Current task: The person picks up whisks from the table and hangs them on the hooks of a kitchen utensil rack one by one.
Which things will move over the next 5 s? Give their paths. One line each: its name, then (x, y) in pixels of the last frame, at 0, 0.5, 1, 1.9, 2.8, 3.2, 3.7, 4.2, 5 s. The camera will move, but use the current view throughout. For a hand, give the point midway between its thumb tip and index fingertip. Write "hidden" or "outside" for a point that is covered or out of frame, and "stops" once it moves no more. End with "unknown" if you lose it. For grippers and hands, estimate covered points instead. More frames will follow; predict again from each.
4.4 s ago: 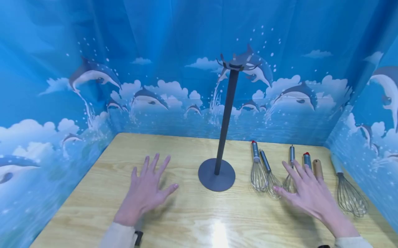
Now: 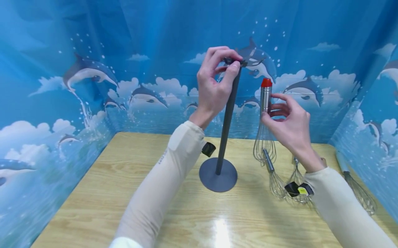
steel whisk with red cap: (265, 121) (269, 107) (268, 104) (246, 105) (242, 105) stops
small slim steel whisk: (272, 173) (272, 173) (272, 173) (272, 173) (272, 173) (272, 173) (273, 173) (272, 163) (281, 126)
right hand: (266, 104) (271, 88) (269, 82) (250, 91) (261, 128) (265, 148) (265, 156) (265, 145) (283, 104)

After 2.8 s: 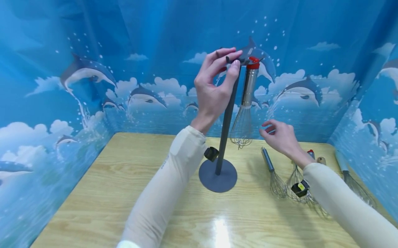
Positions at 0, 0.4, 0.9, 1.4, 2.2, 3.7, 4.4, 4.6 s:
small slim steel whisk: (273, 172) (273, 172) (273, 173) (271, 163) (282, 127) (269, 103) (249, 103) (244, 103)
left hand: (238, 59) (241, 59) (243, 60) (245, 60) (246, 62) (247, 62) (246, 61) (243, 61)
right hand: (261, 128) (265, 148) (264, 155) (265, 145) (282, 103) (267, 78) (251, 89) (247, 92)

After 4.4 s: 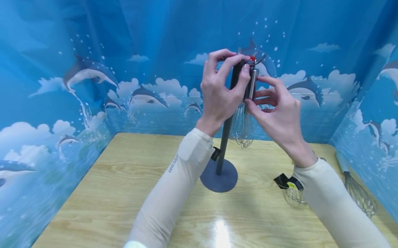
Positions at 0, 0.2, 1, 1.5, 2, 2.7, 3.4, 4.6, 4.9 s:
steel balloon whisk with hanging loop: (295, 181) (295, 181) (295, 181) (295, 181) (295, 181) (298, 172) (296, 172) (295, 140) (296, 132)
left hand: (246, 62) (244, 62) (231, 62) (235, 60) (237, 59) (239, 59) stops
right hand: (251, 89) (248, 93) (277, 107) (288, 117) (290, 128) (290, 155) (291, 157) (298, 124) (298, 117)

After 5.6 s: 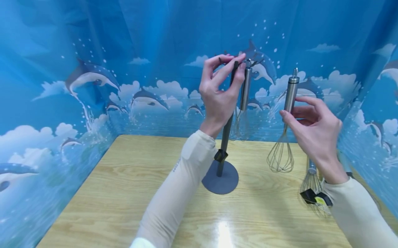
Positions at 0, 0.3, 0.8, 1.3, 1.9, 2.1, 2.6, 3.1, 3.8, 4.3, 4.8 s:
steel balloon whisk with hanging loop: (286, 122) (279, 118) (271, 113) (262, 116) (244, 115) (243, 114) stops
left hand: (243, 62) (243, 62) (243, 62) (244, 63) (244, 64) (244, 64) (237, 62) (223, 61) (231, 59) stops
right hand: (289, 105) (282, 100) (269, 93) (259, 97) (246, 100) (246, 101) (276, 99) (293, 108) (302, 136) (306, 158) (303, 169)

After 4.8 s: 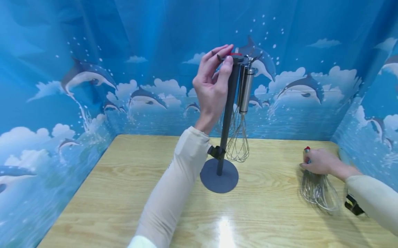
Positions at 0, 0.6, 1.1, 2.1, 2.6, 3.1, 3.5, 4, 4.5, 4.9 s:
thick steel whisk with red cap: (308, 174) (296, 177) (294, 178) (295, 166) (301, 148) (299, 130) (290, 118) (277, 106) (269, 100) (270, 96)
left hand: (231, 54) (233, 56) (236, 57) (237, 58) (238, 58) (239, 58) (242, 59) (237, 63) stops
right hand: (303, 167) (294, 167) (291, 170) (294, 148) (306, 129) (303, 114) (299, 97) (285, 84) (270, 76) (267, 73)

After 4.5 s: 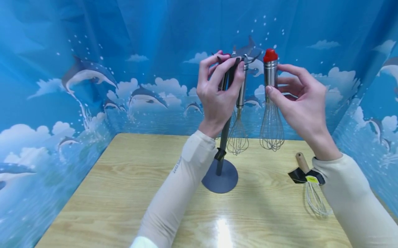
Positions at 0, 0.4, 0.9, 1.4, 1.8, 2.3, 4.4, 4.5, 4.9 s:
thick steel whisk with red cap: (271, 101) (272, 97) (263, 103) (247, 106) (243, 105) stops
wooden-handled white whisk: (310, 183) (310, 183) (310, 183) (310, 183) (310, 183) (310, 183) (314, 182) (313, 180) (304, 167)
left hand: (240, 63) (240, 63) (240, 63) (222, 62) (228, 59) (231, 57) (240, 63) stops
right hand: (272, 77) (269, 74) (259, 81) (250, 86) (248, 91) (261, 98) (302, 161) (299, 159) (297, 141)

